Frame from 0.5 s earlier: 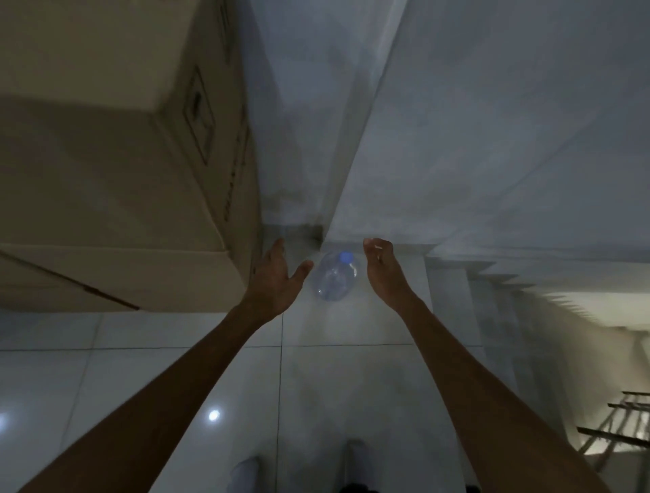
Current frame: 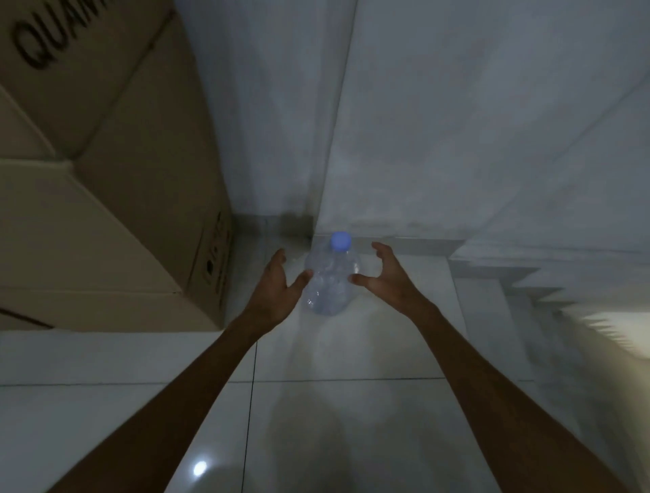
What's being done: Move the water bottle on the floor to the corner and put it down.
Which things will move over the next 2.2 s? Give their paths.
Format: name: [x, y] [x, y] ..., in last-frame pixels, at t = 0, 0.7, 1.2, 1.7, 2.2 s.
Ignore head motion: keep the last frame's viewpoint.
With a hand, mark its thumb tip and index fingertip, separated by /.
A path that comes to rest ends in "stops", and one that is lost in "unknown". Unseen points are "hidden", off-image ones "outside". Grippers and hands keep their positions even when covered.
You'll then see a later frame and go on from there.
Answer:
clear plastic water bottle with blue cap: [331, 276] [333, 281] [316, 276] [278, 255] [272, 255]
left hand: [310, 270]/[282, 250] [332, 288]/[322, 256] [316, 284]/[301, 251] [276, 264]/[253, 231] [268, 262]/[251, 232]
right hand: [349, 278]/[373, 245] [326, 275]/[346, 237] [308, 271]/[325, 237] [268, 252]/[285, 221] [258, 253]/[282, 217]

